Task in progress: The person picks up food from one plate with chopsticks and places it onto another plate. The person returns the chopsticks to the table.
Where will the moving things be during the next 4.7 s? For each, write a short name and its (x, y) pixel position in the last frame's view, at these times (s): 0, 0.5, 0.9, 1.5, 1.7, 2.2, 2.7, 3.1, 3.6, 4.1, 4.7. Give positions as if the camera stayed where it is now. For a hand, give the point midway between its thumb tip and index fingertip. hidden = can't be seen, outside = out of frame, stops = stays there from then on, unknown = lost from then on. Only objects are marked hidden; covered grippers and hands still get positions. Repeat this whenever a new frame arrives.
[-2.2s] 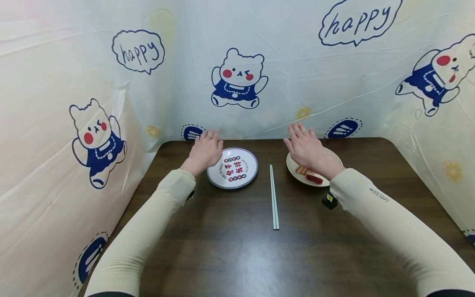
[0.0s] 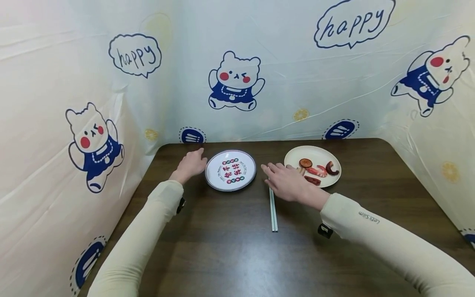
pale green chopsticks: (272, 200) (272, 200) (272, 200) (272, 199) (272, 199) (271, 200) (268, 203) stops
left hand: (197, 153) (197, 160) (198, 163) stops
right hand: (256, 175) (263, 196) (264, 202) (265, 207) (266, 208) (266, 209) (260, 213) (255, 214) (252, 215) (252, 217) (248, 215)

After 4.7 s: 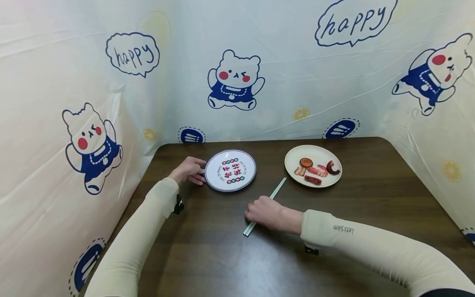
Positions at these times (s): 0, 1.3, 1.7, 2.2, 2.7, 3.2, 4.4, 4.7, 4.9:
pale green chopsticks: (266, 205) (265, 203) (263, 194) (271, 174) (279, 174) (281, 183) (285, 181) stops
right hand: (248, 216) (247, 216) (245, 203) (259, 170) (267, 171) (265, 181) stops

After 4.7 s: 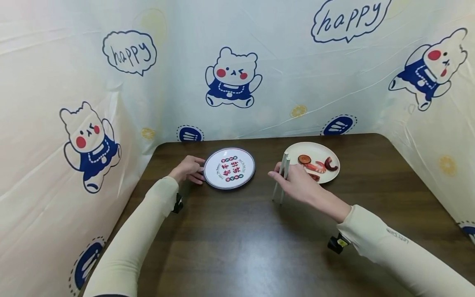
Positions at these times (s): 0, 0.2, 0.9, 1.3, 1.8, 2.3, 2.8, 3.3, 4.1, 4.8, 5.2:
pale green chopsticks: (281, 180) (282, 180) (285, 180) (298, 166) (306, 158) (309, 156) (310, 156) (316, 151) (328, 144) (337, 136) (342, 133)
right hand: (265, 176) (265, 177) (267, 181) (282, 163) (292, 153) (297, 150) (299, 149) (306, 143) (320, 136) (328, 128) (333, 125)

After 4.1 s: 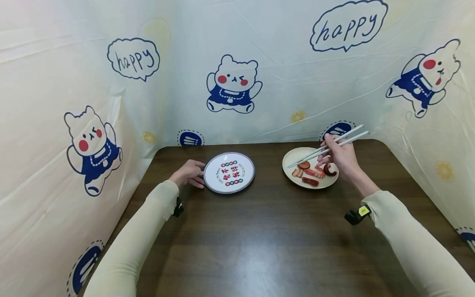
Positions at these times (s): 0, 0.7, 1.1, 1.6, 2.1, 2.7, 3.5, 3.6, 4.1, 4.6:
pale green chopsticks: (327, 148) (335, 141) (340, 138) (343, 141) (348, 146) (352, 151) (345, 152) stops
right hand: (318, 141) (326, 133) (332, 130) (336, 133) (340, 138) (342, 145) (334, 146) stops

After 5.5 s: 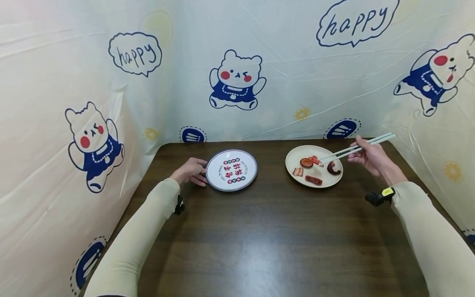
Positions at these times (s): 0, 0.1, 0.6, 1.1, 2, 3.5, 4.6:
pale green chopsticks: (355, 148) (355, 148) (355, 142) (354, 140) (342, 137) (307, 137) (284, 140)
pink and red shrimp: (315, 161) (315, 160) (316, 157) (315, 156) (306, 153) (275, 155) (252, 158)
right hand: (349, 142) (348, 140) (348, 134) (345, 133) (335, 130) (300, 129) (276, 131)

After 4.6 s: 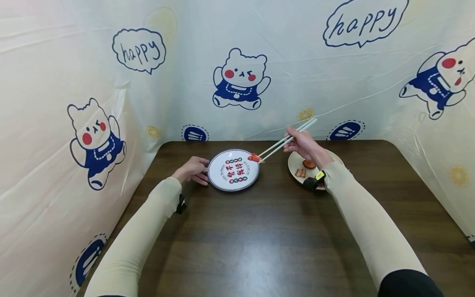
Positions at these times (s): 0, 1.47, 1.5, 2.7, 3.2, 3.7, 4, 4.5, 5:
pale green chopsticks: (287, 140) (265, 147) (265, 147) (257, 149) stops
pink and red shrimp: (255, 158) (234, 166) (234, 166) (227, 168) stops
right hand: (280, 132) (256, 141) (255, 141) (246, 144) stops

